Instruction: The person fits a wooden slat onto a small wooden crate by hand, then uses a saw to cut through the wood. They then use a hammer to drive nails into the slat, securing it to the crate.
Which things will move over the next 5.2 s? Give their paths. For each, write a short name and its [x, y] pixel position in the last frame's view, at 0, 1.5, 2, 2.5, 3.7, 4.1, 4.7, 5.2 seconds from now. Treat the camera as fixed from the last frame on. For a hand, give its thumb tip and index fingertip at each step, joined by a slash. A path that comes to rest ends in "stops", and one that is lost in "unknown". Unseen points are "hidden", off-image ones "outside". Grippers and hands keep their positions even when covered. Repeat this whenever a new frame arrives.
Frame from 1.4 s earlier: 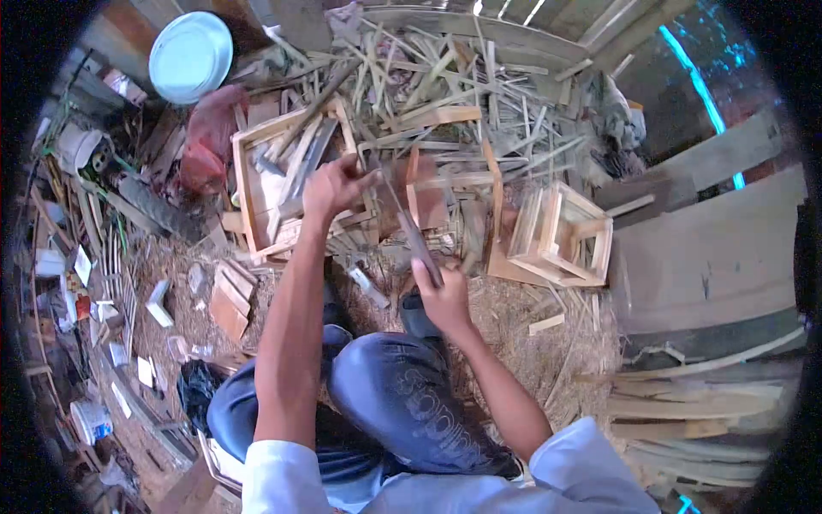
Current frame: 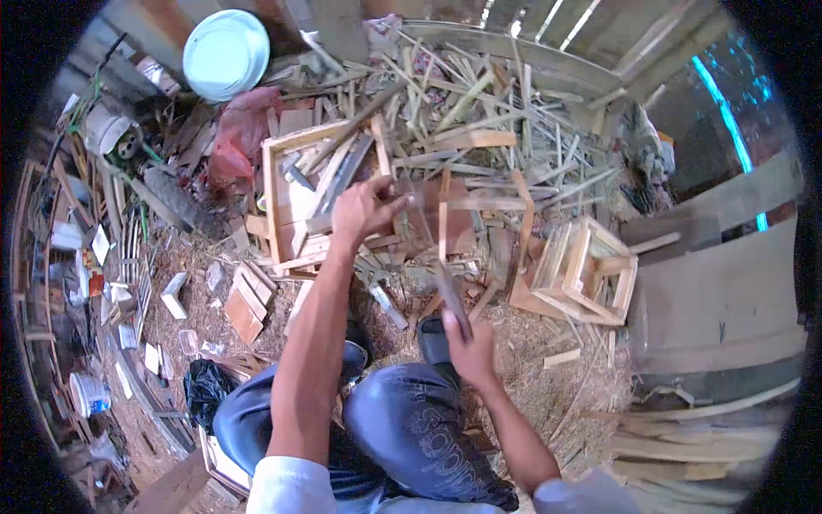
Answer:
hand saw with wooden handle: [439, 267] [445, 292] [427, 247] [416, 217] [421, 216] [421, 218] [444, 287] [424, 226]
right hand: [445, 311]/[448, 328] [453, 326]/[453, 336] [432, 289]/[433, 304] [423, 265]/[429, 286] [427, 267]/[433, 290] [427, 264]/[434, 289] [449, 322]/[448, 327] [427, 272]/[437, 295]

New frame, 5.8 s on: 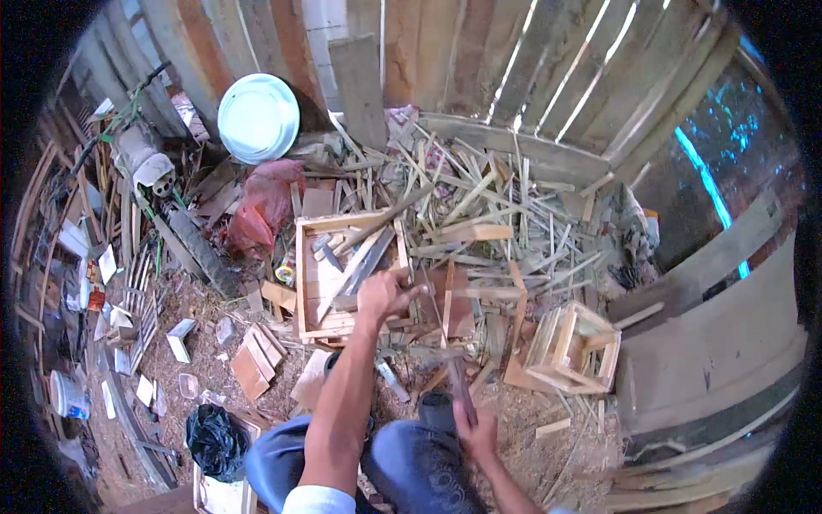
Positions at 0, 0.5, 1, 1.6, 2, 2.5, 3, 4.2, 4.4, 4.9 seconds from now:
hand saw with wooden handle: [451, 355] [446, 334] [433, 300] [432, 293] [432, 294] [429, 298] [439, 340] [434, 316] [439, 346] [434, 311]
left hand: [424, 288]/[406, 282] [427, 289]/[400, 286] [424, 288]/[402, 286] [409, 254]/[399, 241] [395, 246]/[373, 228] [396, 245]/[379, 226] [400, 247]/[387, 223] stops
right hand: [455, 389]/[457, 400] [449, 374]/[454, 389] [434, 335]/[438, 357] [432, 333]/[440, 359] [436, 332]/[437, 358] [429, 333]/[433, 360] [440, 375]/[442, 399] [439, 362]/[439, 386] [441, 382]/[441, 399] [434, 348]/[436, 374]

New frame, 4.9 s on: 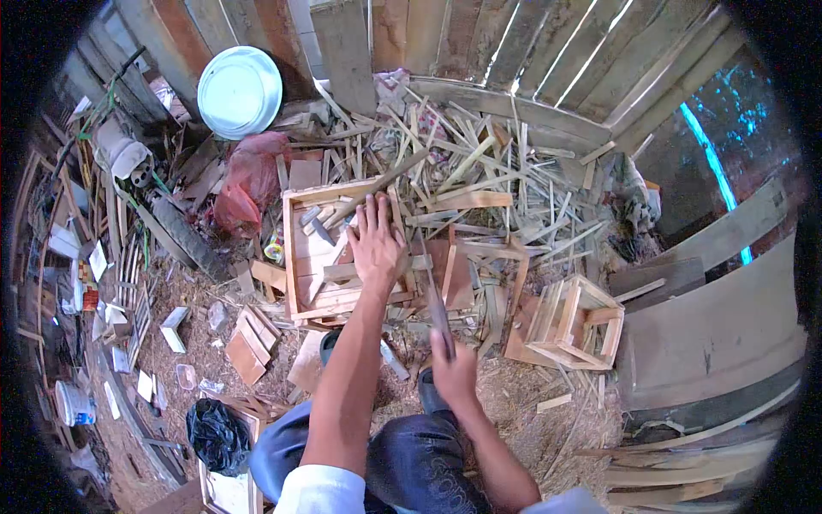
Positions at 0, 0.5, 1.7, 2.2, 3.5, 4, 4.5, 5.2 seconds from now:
hand saw with wooden handle: [433, 290] [436, 315] [438, 312] [432, 284] [431, 268] [445, 325] [431, 272] [436, 289]
right hand: [435, 332]/[437, 358] [438, 356]/[437, 367] [439, 348]/[439, 363] [434, 330]/[433, 343] [436, 314]/[433, 324] [452, 376]/[446, 392] [437, 319]/[439, 340] [437, 332]/[439, 354]

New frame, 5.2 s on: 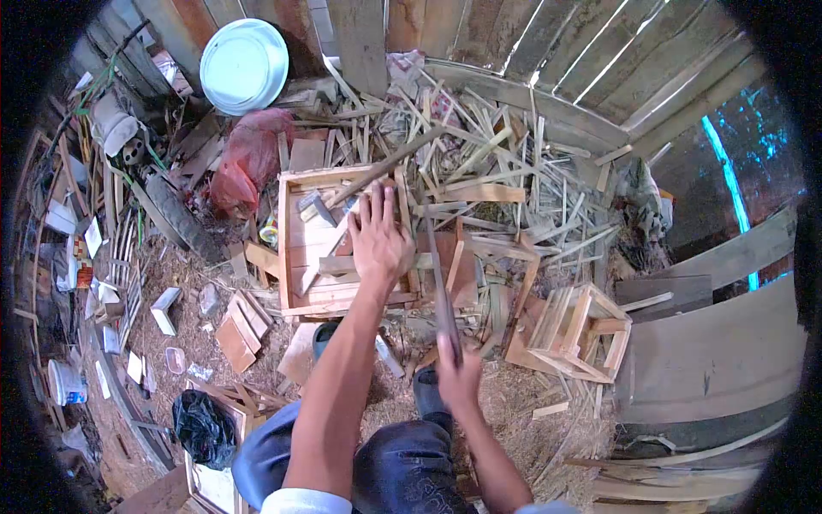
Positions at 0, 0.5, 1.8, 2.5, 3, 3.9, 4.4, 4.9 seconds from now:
hand saw with wooden handle: [442, 290] [441, 281] [448, 333] [454, 338] [436, 271] [443, 313] [446, 310] [438, 277]
right hand: [440, 339]/[441, 361] [445, 322]/[442, 354] [451, 382]/[448, 407] [463, 372]/[453, 393] [443, 305]/[439, 344] [449, 365]/[443, 388] [452, 357]/[448, 383] [446, 330]/[442, 357]

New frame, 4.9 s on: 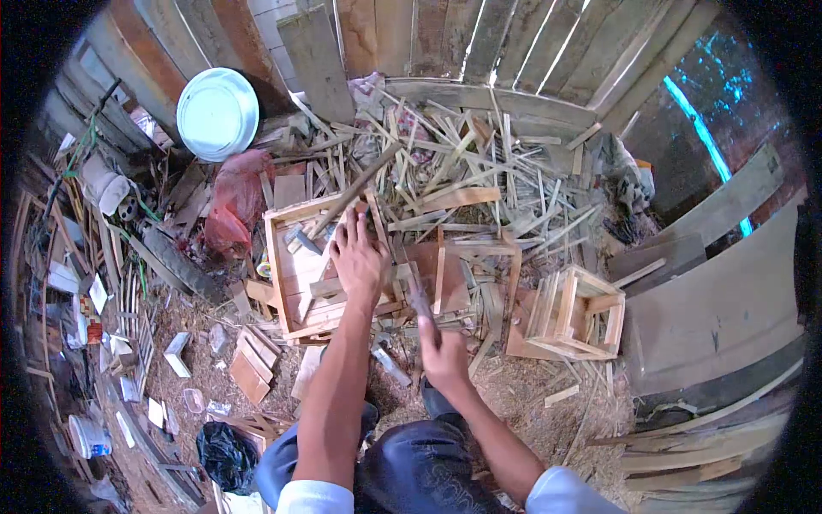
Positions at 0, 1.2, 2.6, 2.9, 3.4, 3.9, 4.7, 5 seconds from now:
hand saw with wooden handle: [415, 283] [430, 326] [417, 285] [416, 285] [417, 278] [415, 282] [412, 261] [412, 261]
left hand: [375, 239]/[358, 213] [372, 238]/[356, 210] [379, 237]/[361, 212] [377, 240]/[362, 214] [379, 242]/[361, 214] [375, 241]/[360, 212] [371, 230]/[357, 209] [368, 222]/[341, 211]
right hand: [429, 330]/[432, 356] [447, 377]/[442, 402] [425, 323]/[427, 349] [425, 319]/[427, 343] [423, 307]/[421, 327] [418, 320]/[423, 342] [424, 295]/[431, 328] [422, 286]/[431, 322]

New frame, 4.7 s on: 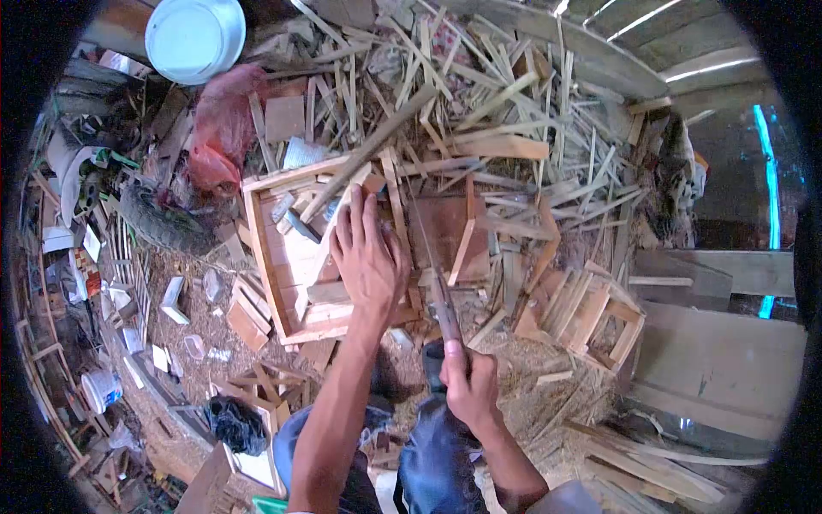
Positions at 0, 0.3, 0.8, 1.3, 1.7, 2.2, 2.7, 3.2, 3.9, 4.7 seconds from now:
hand saw with wooden handle: [438, 283] [439, 288] [457, 372] [444, 316] [436, 298] [452, 338] [459, 365] [436, 290] [449, 309] [457, 303]
short wooden slat: [334, 292] [337, 293] [335, 294] [338, 292] [337, 291] [337, 288] [335, 287] [337, 289] [345, 310] [340, 290]
left hand: [386, 225]/[369, 193] [384, 213]/[344, 192] [384, 217]/[347, 196] [384, 217]/[348, 195] [386, 220]/[348, 195] [387, 219]/[348, 197] [382, 224]/[345, 200] [384, 221]/[346, 200] [382, 232]/[350, 211] [390, 219]/[367, 190]
right hand: [449, 341]/[449, 373] [448, 336]/[451, 371] [460, 435]/[461, 434] [450, 383]/[450, 404] [442, 373]/[447, 392] [460, 397]/[451, 396] [456, 411]/[450, 421] [433, 336]/[440, 380] [463, 361]/[469, 398] [462, 379]/[466, 399]

